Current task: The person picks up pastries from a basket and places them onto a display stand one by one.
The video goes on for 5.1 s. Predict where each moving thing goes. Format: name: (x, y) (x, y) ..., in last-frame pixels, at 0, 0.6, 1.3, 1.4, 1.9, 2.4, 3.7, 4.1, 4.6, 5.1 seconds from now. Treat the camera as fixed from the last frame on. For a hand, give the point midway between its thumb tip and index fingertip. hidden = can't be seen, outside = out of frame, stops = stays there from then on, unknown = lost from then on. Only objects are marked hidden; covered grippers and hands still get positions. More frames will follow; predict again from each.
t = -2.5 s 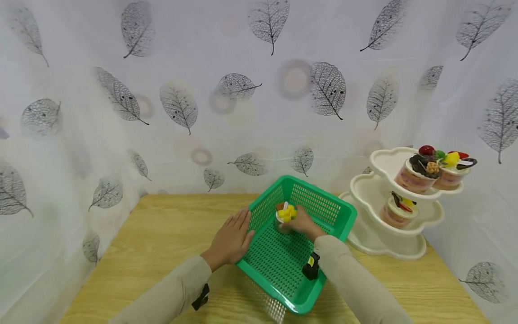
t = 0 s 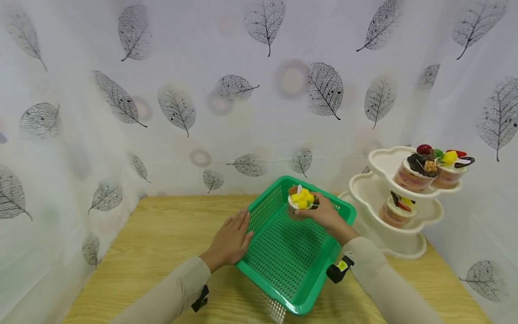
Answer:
cup pastry with yellow fruit topping: (301, 202) (326, 200) (362, 209) (364, 211) (368, 225) (371, 239) (405, 247) (409, 241) stops
right hand: (302, 202) (328, 198) (363, 207) (365, 210) (371, 223) (374, 238) (408, 241) (414, 237) stops

